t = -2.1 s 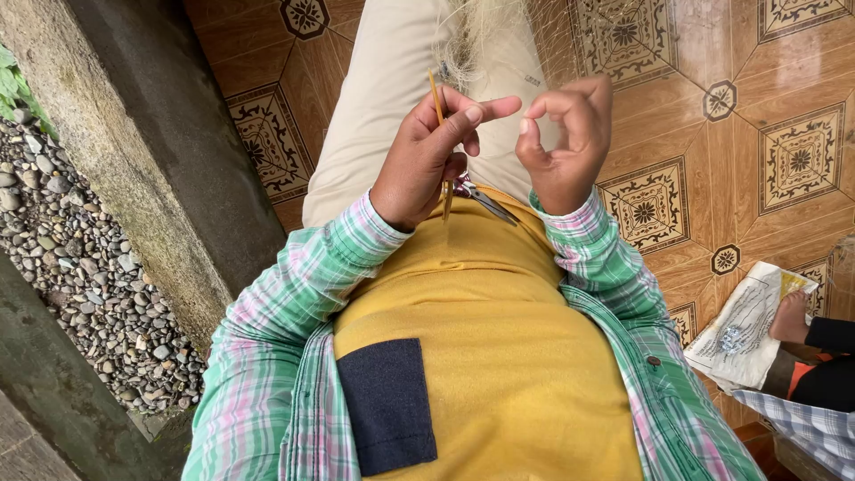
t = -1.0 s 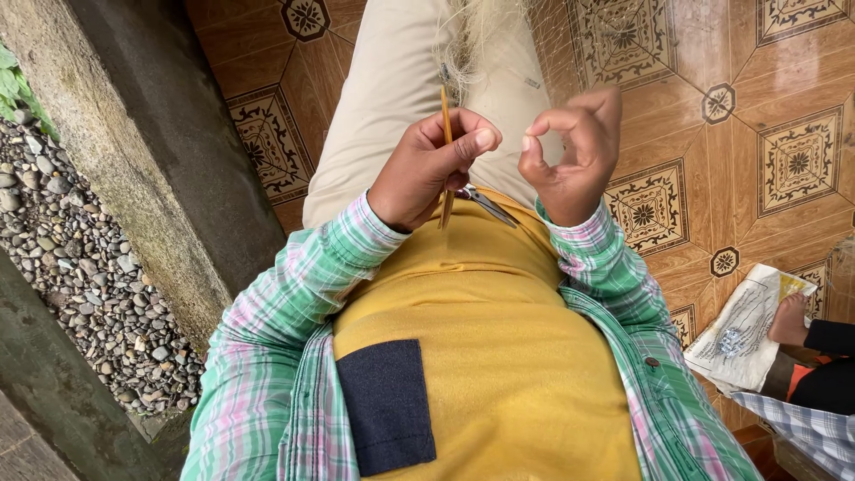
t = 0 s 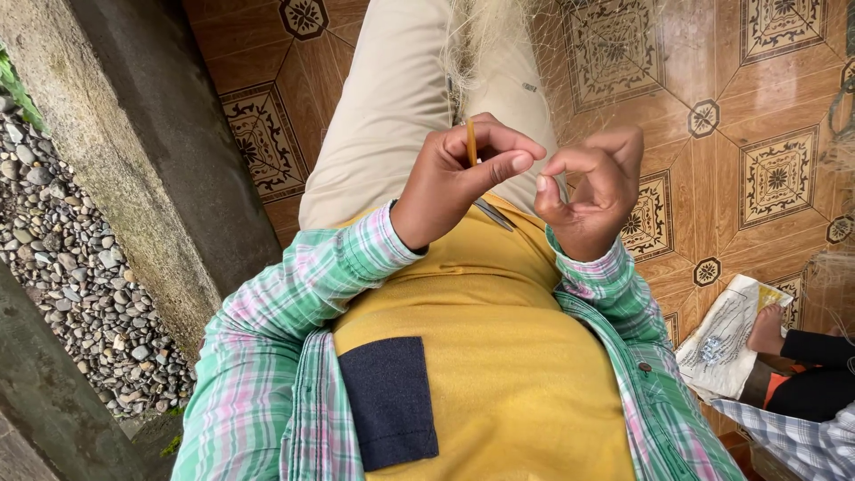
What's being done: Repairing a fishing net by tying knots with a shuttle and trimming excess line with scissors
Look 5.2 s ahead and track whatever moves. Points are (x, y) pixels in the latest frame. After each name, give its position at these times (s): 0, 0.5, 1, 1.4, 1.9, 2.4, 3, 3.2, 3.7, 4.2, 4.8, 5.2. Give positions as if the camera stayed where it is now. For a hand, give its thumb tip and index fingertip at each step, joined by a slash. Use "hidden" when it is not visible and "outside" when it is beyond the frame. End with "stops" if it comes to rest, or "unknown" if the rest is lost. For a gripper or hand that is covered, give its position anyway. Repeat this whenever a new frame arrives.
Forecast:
orange netting shuttle: (472, 152) (469, 184) (465, 152) (460, 158) (457, 151) (458, 146) (461, 170) (457, 171) (464, 150) (460, 141) stops
pale nylon fishing net: (514, 43) (513, 45) (516, 38) (519, 36) (514, 38) (503, 31) (501, 36) (503, 38) (506, 31) stops
left hand: (535, 160)/(540, 149) (533, 173)/(536, 172) (513, 152)/(511, 156) (514, 158)/(513, 152) (510, 148)/(508, 142) (509, 148)/(499, 147) (507, 146)/(496, 160) (503, 145)/(506, 157) (513, 144)/(512, 145) (513, 132)/(509, 130) stops
right hand: (537, 175)/(550, 171) (540, 177)/(551, 175) (574, 138)/(607, 110) (537, 162)/(530, 117) (517, 145)/(519, 139) (515, 153)/(510, 155) (512, 152)/(514, 164) (511, 153)/(518, 157) (521, 146)/(537, 142) (514, 155)/(526, 146) (517, 135)/(523, 133) (527, 131)/(530, 135)

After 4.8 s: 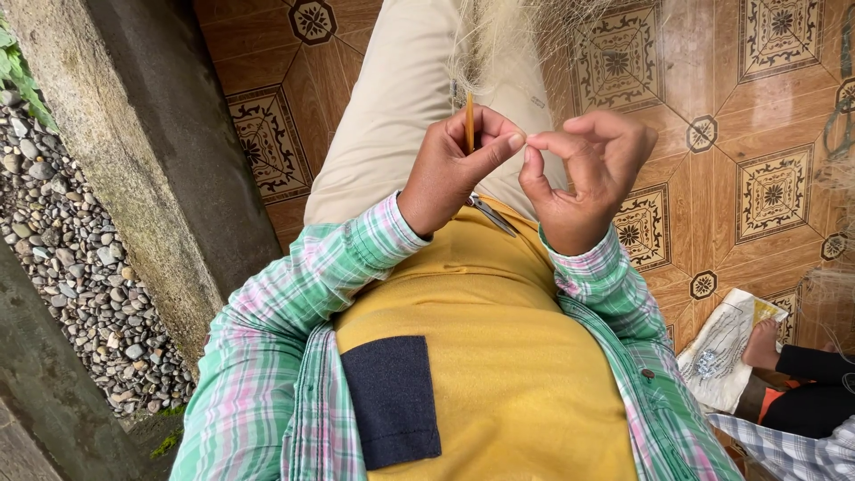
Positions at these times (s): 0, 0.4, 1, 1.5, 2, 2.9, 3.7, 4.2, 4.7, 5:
orange netting shuttle: (470, 144) (470, 144) (458, 144) (450, 145) (447, 159) (490, 165) (459, 139) stops
left hand: (525, 140)/(519, 134) (526, 139)/(522, 134) (513, 135)/(509, 131) (502, 140)/(499, 136) (490, 143)/(485, 151) (535, 159)/(533, 152) (513, 137)/(508, 140) (507, 139)/(506, 140) (503, 133)/(495, 140) (507, 140)/(502, 138)
right hand: (526, 142)/(532, 139) (535, 138)/(538, 142) (540, 140)/(545, 142) (546, 138)/(550, 142) (540, 130)/(540, 134) (545, 158)/(553, 159) (528, 141)/(544, 137) (511, 145)/(519, 130) (516, 137)/(517, 139) (521, 146)/(518, 154)

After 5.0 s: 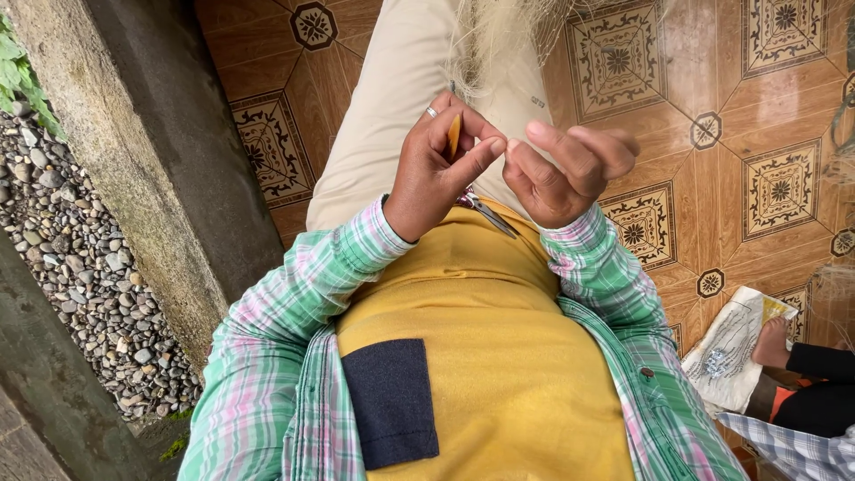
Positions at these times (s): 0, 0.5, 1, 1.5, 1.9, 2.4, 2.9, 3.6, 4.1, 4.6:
orange netting shuttle: (453, 140) (461, 148) (449, 161) (457, 146) (453, 146) (452, 141) (453, 143) (443, 140) (450, 138) (455, 144)
left hand: (504, 141)/(499, 139) (503, 140)/(494, 140) (506, 142)/(501, 143) (506, 137)/(508, 137) (505, 131)/(504, 131) (506, 136)/(500, 131) (506, 136)/(499, 142) (489, 130)/(485, 139) (484, 133)/(478, 143) (489, 122)/(483, 130)
right hand: (518, 146)/(515, 154) (514, 142)/(510, 151) (512, 145)/(516, 149) (518, 143)/(533, 141) (508, 150)/(516, 137) (510, 141)/(517, 138) (523, 134)/(521, 136) (531, 132)/(531, 138) (529, 140)/(535, 148) (536, 135)/(553, 137)

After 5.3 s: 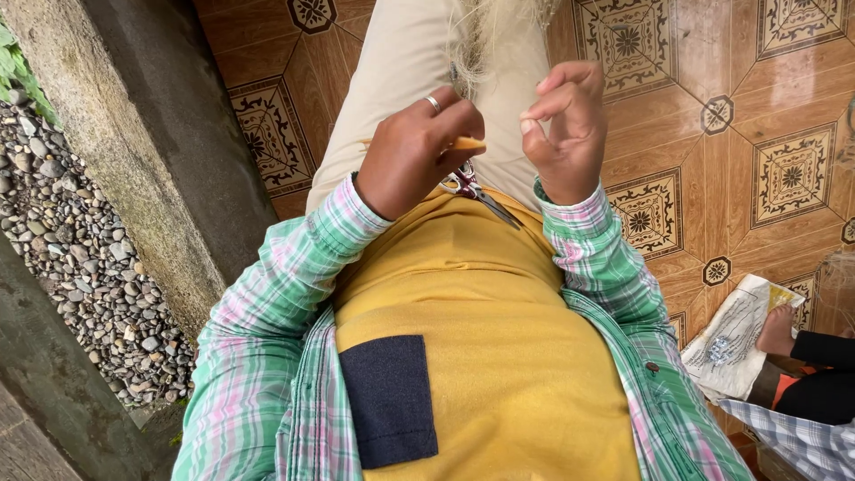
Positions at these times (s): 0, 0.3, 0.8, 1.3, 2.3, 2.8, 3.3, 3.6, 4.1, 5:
orange netting shuttle: (434, 143) (415, 154) (419, 194) (414, 210) (432, 208) (433, 207) (433, 207) (432, 205) (396, 184) (473, 113)
metal scissors: (474, 192) (474, 192) (487, 201) (480, 206) (497, 197) (499, 197) (500, 197) (499, 197) (459, 205) (462, 198)
pale nylon fishing net: (505, 29) (501, 27) (512, 28) (511, 37) (524, 38) (526, 38) (526, 39) (524, 39) (513, 28) outside
left hand: (486, 143)/(471, 136) (458, 172)/(461, 175) (467, 221)/(473, 193) (466, 239)/(463, 203) (475, 226)/(476, 201) (480, 226)/(477, 201) (476, 226)/(478, 201) (472, 225)/(477, 199) (441, 206)/(452, 192) (506, 109)/(506, 104)
right hand: (527, 118)/(531, 120) (522, 123)/(526, 124) (548, 137)/(553, 138) (551, 160)/(555, 156) (560, 190)/(566, 173) (560, 192)/(566, 177) (560, 194)/(565, 181) (557, 192)/(562, 181) (548, 149)/(554, 144) (586, 157)/(586, 150)

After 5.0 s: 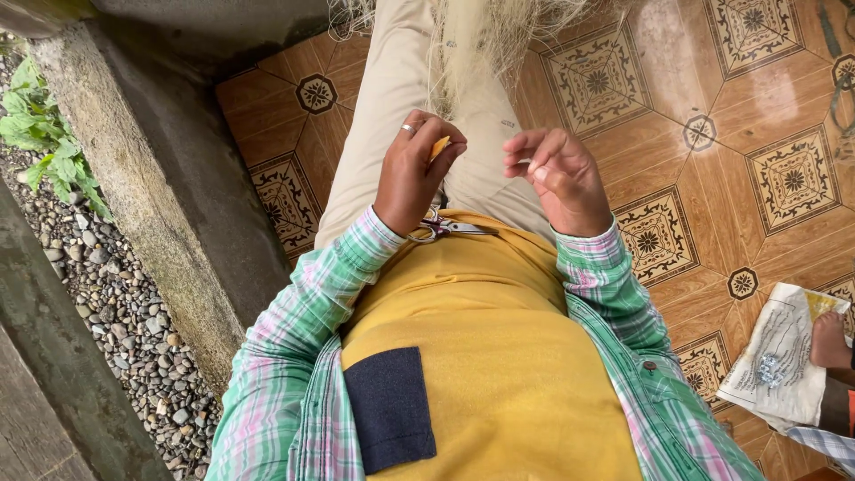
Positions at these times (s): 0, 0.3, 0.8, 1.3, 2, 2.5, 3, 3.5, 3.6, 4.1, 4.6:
orange netting shuttle: (436, 151) (403, 155) (394, 169) (385, 169) (384, 171) (386, 175) (386, 173) (392, 180) (395, 183) (389, 180) (397, 182)
pale nylon fishing net: (488, 43) (477, 58) (476, 64) (474, 89) (481, 91) (472, 96) (479, 99) (480, 89) (479, 87) (475, 97) (475, 99)
left hand: (462, 144)/(461, 140) (441, 149)/(441, 148) (432, 163)/(428, 164) (422, 156)/(418, 156) (416, 157)/(413, 160) (417, 162)/(415, 161) (417, 162)/(415, 163) (424, 169)/(422, 170) (426, 172)/(424, 171) (429, 171)/(425, 161) (433, 175)/(431, 166)
right hand: (536, 174)/(537, 169) (530, 147)/(533, 150) (482, 117)/(479, 84) (535, 124)/(544, 125) (534, 162)/(560, 153) (531, 151)/(515, 168) (538, 160)/(500, 152) (493, 150)/(478, 137) (484, 150)/(475, 138) (509, 149)/(505, 162) (506, 143)/(479, 148)

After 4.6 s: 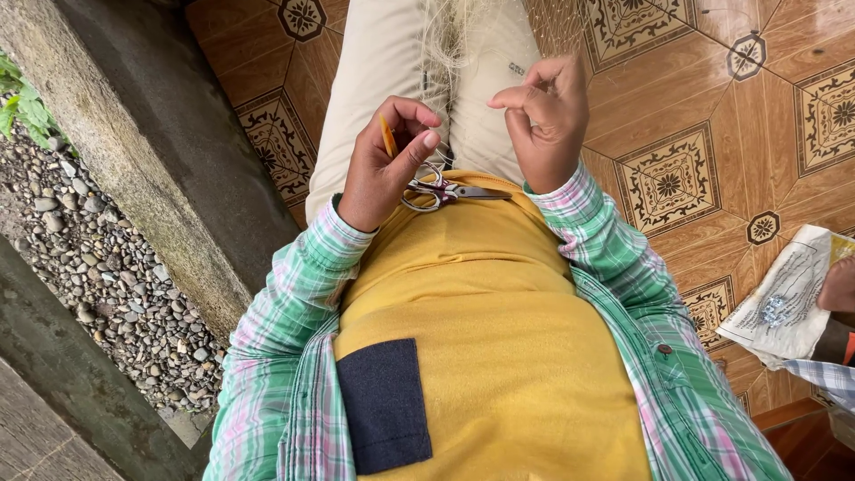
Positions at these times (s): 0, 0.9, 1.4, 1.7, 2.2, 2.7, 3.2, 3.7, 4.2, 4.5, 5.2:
orange netting shuttle: (391, 144) (392, 139) (397, 145) (404, 150) (402, 150) (392, 143) (387, 132) (396, 149) (372, 133) (369, 123) (438, 162)
left hand: (435, 135)/(432, 123) (435, 124)/(431, 117) (438, 131)/(434, 126) (446, 139)/(452, 137) (444, 138)/(451, 138) (433, 129)/(441, 132) (420, 113)/(437, 123) (430, 128)/(446, 139) (402, 105)/(418, 111) (404, 105)/(419, 97) (472, 147)/(489, 129)
right hand: (526, 90)/(493, 98) (534, 84)/(496, 81) (493, 104)/(482, 78) (484, 95)/(470, 61) (494, 102)/(454, 88) (485, 128)/(468, 113) (469, 126)/(468, 116) (480, 107)/(466, 77) (489, 126)/(496, 125) (507, 141)/(510, 145) (531, 157)/(526, 161)

